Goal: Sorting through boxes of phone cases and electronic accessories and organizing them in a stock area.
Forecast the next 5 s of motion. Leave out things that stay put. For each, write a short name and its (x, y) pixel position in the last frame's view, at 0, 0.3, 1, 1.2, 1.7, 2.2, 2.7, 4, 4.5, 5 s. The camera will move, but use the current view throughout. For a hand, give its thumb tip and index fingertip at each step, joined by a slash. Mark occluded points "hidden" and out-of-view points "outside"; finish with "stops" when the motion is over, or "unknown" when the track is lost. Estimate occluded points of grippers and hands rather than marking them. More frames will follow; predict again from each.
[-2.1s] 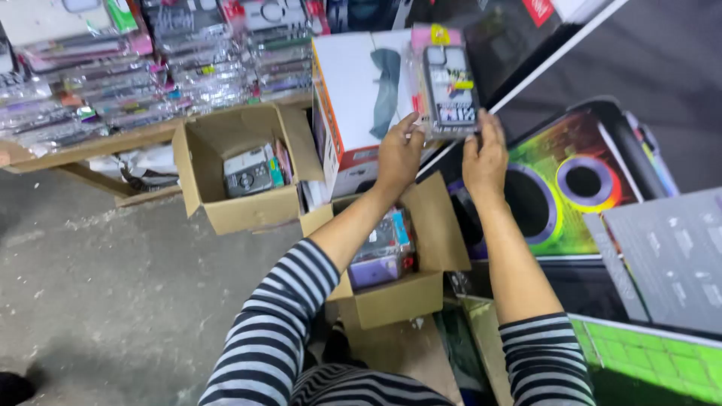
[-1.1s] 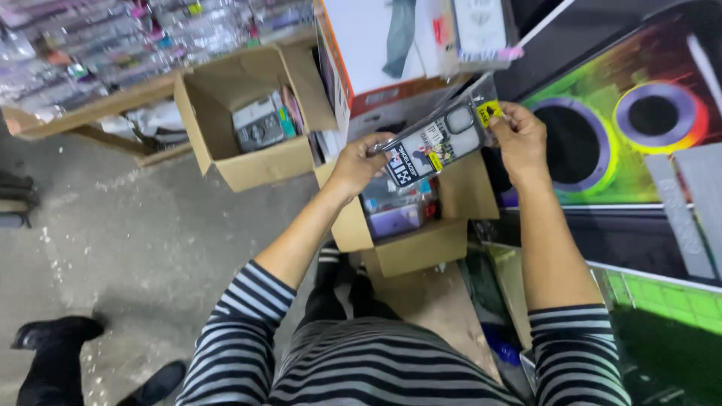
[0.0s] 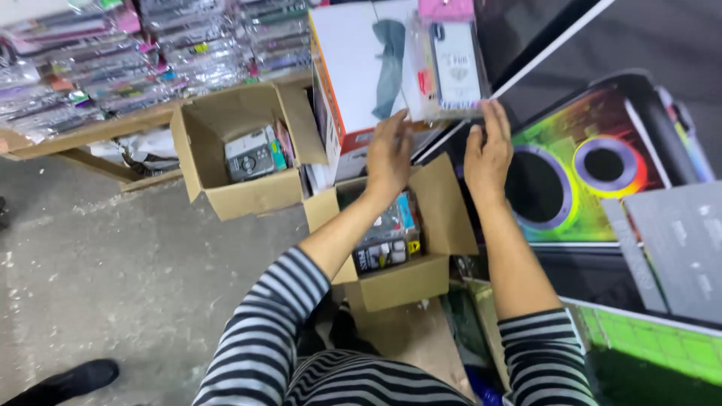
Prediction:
phone case in pink-topped packet: (453, 62) (456, 47) (431, 146) (415, 188) (387, 227) (374, 231) stops
yellow-edged clear phone case: hidden hidden (450, 81) (450, 81) (450, 81) (450, 81) (422, 28) (373, 193) stops
frosted phone case in red-tagged packet: hidden hidden hidden hidden hidden hidden hidden (441, 58) (434, 51) (419, 125)
left hand: (411, 134)/(409, 110) (441, 77)/(431, 77) (386, 168)/(385, 152) (376, 200)/(379, 183) (367, 239)/(368, 220) (405, 113)/(405, 91) (423, 79)/(415, 71) (374, 169)/(380, 150) (432, 88)/(417, 82) (385, 146)/(384, 132)
right hand: (476, 127)/(482, 101) (464, 117)/(469, 91) (486, 130)/(486, 121) (468, 187)/(467, 185) (436, 243)/(442, 237) (464, 114)/(474, 86) (447, 111)/(448, 85) (445, 178)/(445, 164) (452, 114)/(458, 90) (490, 118)/(484, 111)

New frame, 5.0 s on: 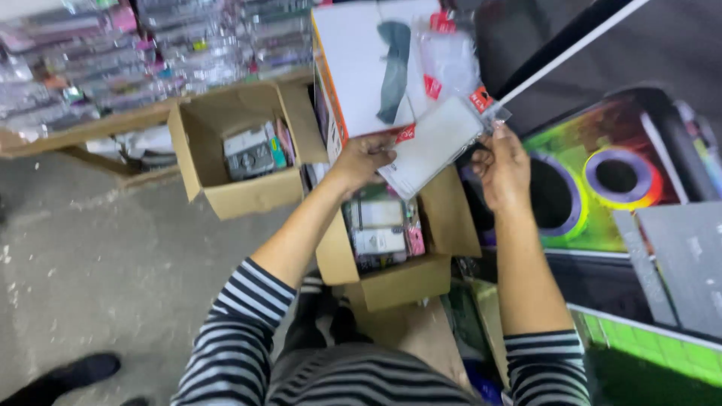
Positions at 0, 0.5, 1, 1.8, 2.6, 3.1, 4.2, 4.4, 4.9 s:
frosted phone case in red-tagged packet: (434, 144) (381, 184) (316, 205) (316, 205) hidden hidden hidden hidden hidden
clear phone case with white magnetic ring: (451, 62) (451, 62) (451, 62) (430, 110) (364, 185) (353, 177) stops
lilac phone case in red-tagged packet: hidden hidden hidden (437, 50) (437, 50) (425, 64) (373, 199) (368, 183) (368, 183)
left hand: (395, 156)/(394, 140) (356, 194)/(350, 173) (394, 149)/(400, 123) (400, 134)/(396, 114) (361, 191)/(356, 171) (421, 117)/(415, 94) (350, 208)/(342, 179) (363, 188)/(364, 169) (418, 110)/(409, 93)
right hand: (502, 131)/(496, 123) (426, 200)/(428, 198) (457, 133)/(460, 110) (487, 128)/(483, 121) (424, 198)/(431, 188) (442, 119)/(445, 101) (421, 215)/(424, 214) (429, 192)/(434, 181) (439, 121)/(442, 101)

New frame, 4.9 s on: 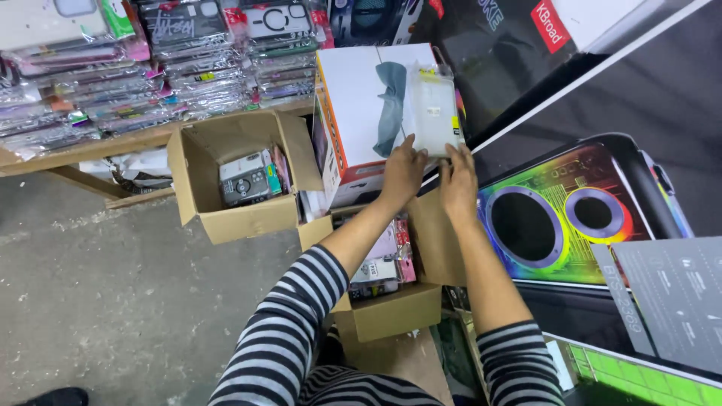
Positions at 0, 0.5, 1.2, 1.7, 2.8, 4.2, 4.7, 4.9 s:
clear phone case with yellow sticker: (433, 111) (442, 116) (383, 245) (385, 255) hidden hidden hidden hidden
clear phone case in yellow Fashion Case packet: hidden hidden (441, 114) (441, 114) (411, 232) (351, 244) stops
left hand: (424, 153)/(415, 136) (425, 145)/(420, 136) (358, 244)/(354, 220) (419, 174)/(413, 149) (373, 244)/(388, 230) (265, 209)/(271, 210) (222, 188)/(226, 179) (223, 179)/(226, 174)
right hand: (443, 163)/(446, 145) (461, 166)/(462, 151) (424, 251)/(435, 247) (455, 155)/(462, 132) (447, 233)/(448, 231) (302, 224)/(305, 215) (248, 197)/(251, 191) (256, 190)/(259, 180)

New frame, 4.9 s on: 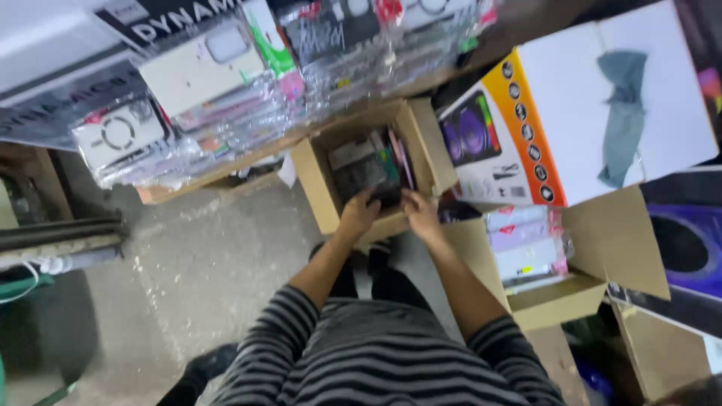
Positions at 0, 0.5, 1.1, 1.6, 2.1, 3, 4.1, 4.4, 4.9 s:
bunch of pink and purple phone cases: (400, 159) (400, 159) (391, 158) (399, 159) (396, 159) (394, 155) (383, 151) (400, 139) (415, 130)
bunch of grey ring cases in teal-topped packets: (364, 175) (373, 169) (367, 173) (368, 175) hidden hidden hidden (371, 156) (371, 156)
left hand: (377, 204)/(373, 193) (360, 178)/(362, 166) (362, 177)/(367, 167) (367, 178)/(370, 168) (374, 170)/(361, 154) (373, 152)/(375, 146) (369, 141)/(395, 145) (390, 70)/(395, 63) (406, 123)/(409, 87)
right hand: (406, 206)/(403, 192) (394, 180)/(407, 181) (382, 166)/(398, 176) (399, 165)/(408, 162) (419, 160)/(414, 161) (377, 177)/(400, 149) (390, 180)/(389, 156) (407, 165)/(421, 146) (440, 133)/(452, 132)

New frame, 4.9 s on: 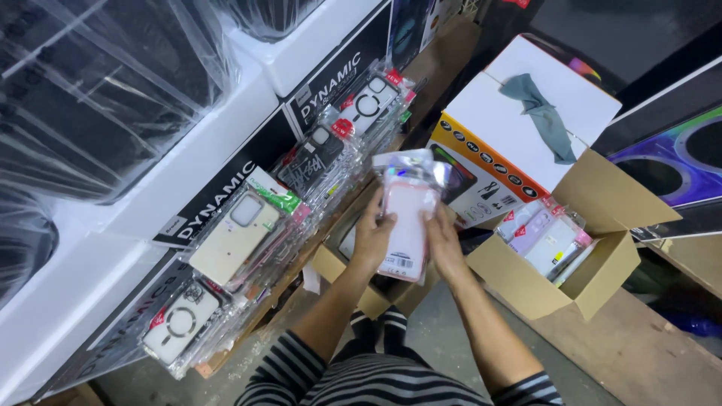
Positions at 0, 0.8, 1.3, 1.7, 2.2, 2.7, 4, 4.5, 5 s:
bunch of pink and purple phone cases: (406, 223) (421, 186) (475, 105) (482, 113) (450, 167) stops
grey-green cloth: (539, 115) (539, 115) (539, 115) (558, 102) (532, 165) stops
bunch of grey ring cases in teal-topped packets: (382, 253) (382, 253) (382, 253) (382, 253) (382, 253) (390, 267) (389, 267) (383, 262) (395, 239)
left hand: (394, 217)/(382, 190) (417, 192)/(403, 180) (460, 144)/(444, 126) (469, 138)/(456, 121) (417, 178)/(416, 173) (391, 277)/(389, 268) (383, 278)/(371, 258) (378, 273)/(370, 273) (402, 262)/(388, 240)
right hand: (424, 213)/(432, 204) (446, 211)/(445, 189) (495, 140)/(497, 118) (559, 142)/(554, 124) (491, 200)/(483, 191) (400, 278)/(401, 275) (385, 275)/(393, 264) (410, 234)/(421, 235) (400, 254)/(420, 233)

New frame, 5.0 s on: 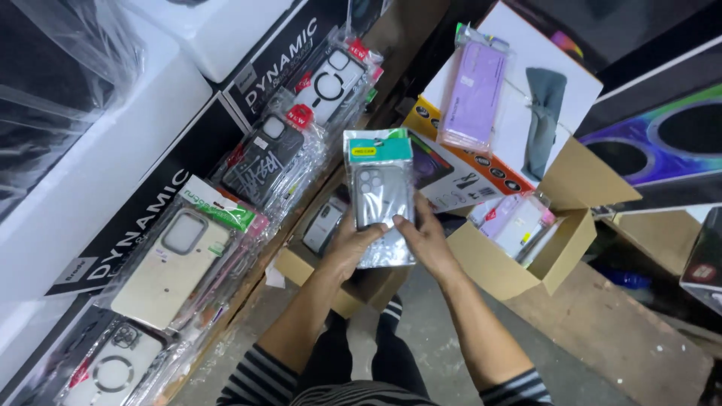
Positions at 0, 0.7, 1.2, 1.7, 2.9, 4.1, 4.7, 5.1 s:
bunch of grey ring cases in teal-topped packets: (380, 201) (479, 69) (513, 103) (513, 103) (513, 103) (471, 60) (453, 51) (429, 42)
bunch of packaged cases with white case on top: (325, 226) (325, 226) (325, 226) (334, 215) (335, 216) (549, 163) (608, 119) (504, 57)
left hand: (398, 228)/(376, 202) (469, 109)/(439, 84) (367, 222)/(363, 210) (348, 228)/(348, 210) (323, 217)/(315, 200) (507, 116)/(499, 84) (470, 76)/(460, 63) (432, 88)/(438, 72)
right hand: (395, 218)/(415, 193) (524, 86)/(520, 77) (439, 209)/(440, 192) (359, 222)/(361, 215) (340, 215)/(347, 214) (562, 157)/(570, 127) (609, 116)/(604, 101) (517, 52)/(533, 41)

